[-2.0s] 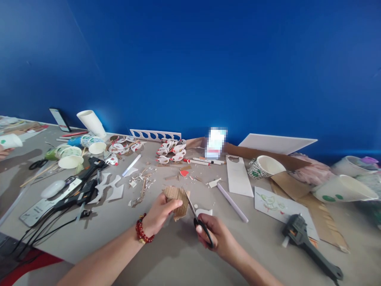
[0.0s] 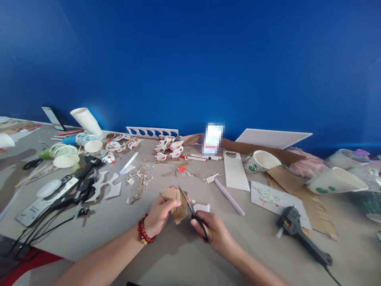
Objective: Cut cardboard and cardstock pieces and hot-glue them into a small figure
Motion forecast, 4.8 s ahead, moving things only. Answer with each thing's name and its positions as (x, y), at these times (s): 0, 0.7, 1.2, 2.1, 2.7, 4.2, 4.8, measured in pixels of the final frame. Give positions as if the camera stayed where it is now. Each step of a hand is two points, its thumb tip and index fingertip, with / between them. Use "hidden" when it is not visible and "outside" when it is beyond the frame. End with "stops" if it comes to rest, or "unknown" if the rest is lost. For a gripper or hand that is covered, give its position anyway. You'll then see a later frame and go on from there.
black-handled scissors: (194, 214) (193, 214) (210, 203) stops
brown corrugated cardboard piece: (177, 203) (179, 206) (179, 204) (188, 217) (189, 221) (188, 224) (188, 224)
left hand: (182, 201)/(185, 198) (184, 203)/(185, 201) (184, 201)/(178, 202) (192, 217)/(190, 214) (191, 218)/(190, 217) (195, 212)/(194, 220) (195, 212)/(194, 221)
right hand: (190, 219)/(202, 231) (189, 222)/(200, 231) (200, 212)/(202, 211) (196, 214)/(203, 208) (197, 213)/(201, 209) (196, 217)/(200, 209) (195, 217)/(200, 210)

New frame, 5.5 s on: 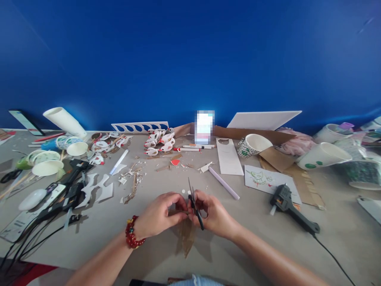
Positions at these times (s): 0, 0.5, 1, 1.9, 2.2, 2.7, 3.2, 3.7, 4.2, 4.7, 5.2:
black-handled scissors: (194, 204) (202, 197) (205, 211) (205, 210) (205, 209) (204, 209) (203, 208) (207, 195) (222, 182) (215, 172) (211, 168)
brown corrugated cardboard piece: (186, 233) (185, 216) (180, 206) (181, 207) (182, 206) (184, 206) (179, 199) (179, 193) (190, 207) (208, 200) (209, 184)
left hand: (186, 214)/(189, 213) (182, 200)/(179, 202) (173, 190)/(172, 193) (175, 190)/(172, 193) (174, 189)/(172, 192) (176, 191)/(174, 193) (172, 185)/(170, 188) (170, 183)/(168, 186) (184, 192)/(182, 194) (202, 182)/(203, 185) (198, 174)/(199, 176)
right hand: (193, 217)/(191, 210) (197, 209)/(201, 208) (205, 230)/(220, 218) (204, 228)/(219, 214) (203, 225)/(220, 212) (201, 227)/(217, 214) (200, 223)/(216, 215) (207, 209)/(208, 208) (206, 197)/(206, 188) (211, 186)/(210, 178) (209, 175)/(210, 169)

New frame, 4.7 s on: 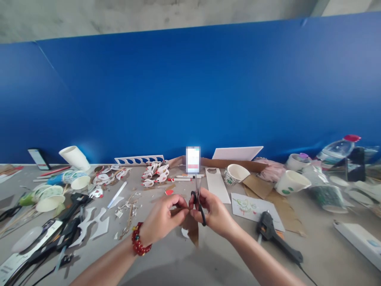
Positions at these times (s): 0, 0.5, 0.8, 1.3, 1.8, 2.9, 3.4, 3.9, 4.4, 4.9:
black-handled scissors: (198, 200) (194, 197) (190, 188) (207, 181) (204, 181) (189, 207) stops
brown corrugated cardboard piece: (192, 226) (193, 212) (184, 203) (191, 184) (193, 186) (184, 179) (184, 180) stops
left hand: (187, 210)/(188, 212) (185, 203)/(185, 204) (182, 198)/(181, 200) (182, 189)/(180, 189) (186, 192)/(184, 195) (179, 187)/(179, 188) (179, 187)/(180, 187) (179, 186)/(180, 187) (179, 187)/(180, 189) (181, 188)/(180, 190)
right hand: (196, 213)/(193, 206) (194, 204)/(193, 198) (189, 192)/(189, 188) (189, 189)/(193, 182) (190, 192)/(192, 183) (182, 219)/(192, 221) (184, 216)/(193, 220) (183, 217)/(196, 219) stops

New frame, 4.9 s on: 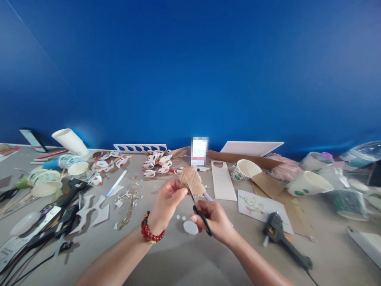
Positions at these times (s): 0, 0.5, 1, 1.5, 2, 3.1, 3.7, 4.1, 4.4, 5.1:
black-handled scissors: (196, 208) (197, 207) (198, 208) (198, 206) (197, 207) (198, 210) (199, 209) (198, 208) (195, 212) (208, 208)
brown corrugated cardboard piece: (192, 180) (193, 180) (197, 184) (198, 184) (198, 184) (196, 183) (198, 185) (199, 184) (182, 171) hidden
left hand: (187, 188)/(186, 189) (187, 187)/(187, 189) (190, 189)/(191, 189) (190, 189)/(191, 190) (192, 190)/(192, 193) (190, 190)/(190, 190) (191, 191)/(192, 191) (192, 191)/(191, 193) (179, 179)/(178, 180) (195, 210)/(200, 209)
right hand: (189, 221)/(203, 221) (189, 217)/(204, 221) (189, 218)/(205, 219) (189, 216)/(206, 219) (189, 216)/(200, 218) (193, 221)/(198, 223) (191, 221)/(203, 223) (190, 218)/(203, 222) (191, 228)/(199, 229) (208, 212)/(203, 204)

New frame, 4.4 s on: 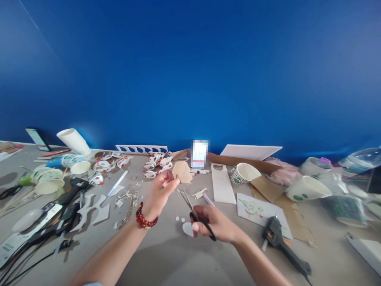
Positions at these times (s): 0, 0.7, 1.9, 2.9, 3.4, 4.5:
black-handled scissors: (194, 213) (207, 208) (239, 202) (206, 216) stops
brown corrugated cardboard piece: (182, 172) hidden (196, 199) (185, 193) (189, 193) (187, 189)
left hand: (180, 180)/(178, 181) (195, 211)/(199, 210) (192, 189)/(187, 192) (179, 183)/(176, 186) (181, 184)/(177, 188) (177, 181)/(174, 185)
right hand: (190, 228)/(198, 230) (207, 213)/(202, 204) (217, 205)/(222, 192) (203, 231)/(214, 235) (203, 229)/(211, 235) (203, 231)/(219, 235)

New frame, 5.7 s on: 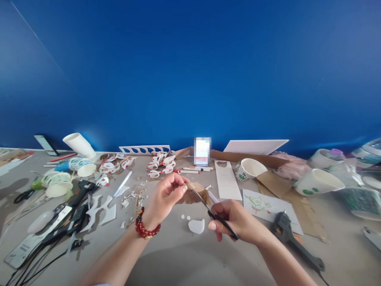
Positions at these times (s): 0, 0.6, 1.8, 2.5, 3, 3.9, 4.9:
black-handled scissors: (210, 211) (209, 209) (204, 201) (205, 205) stops
brown corrugated cardboard piece: (194, 194) (193, 192) (195, 190) (186, 202) stops
left hand: (188, 185)/(183, 190) (187, 184)/(183, 188) (189, 182)/(187, 183) (192, 185)/(188, 188) stops
right hand: (207, 227)/(221, 229) (203, 221)/(220, 228) (198, 207)/(214, 219) (200, 218)/(215, 221) (200, 219)/(216, 223) (199, 216)/(220, 218) (204, 220)/(217, 222)

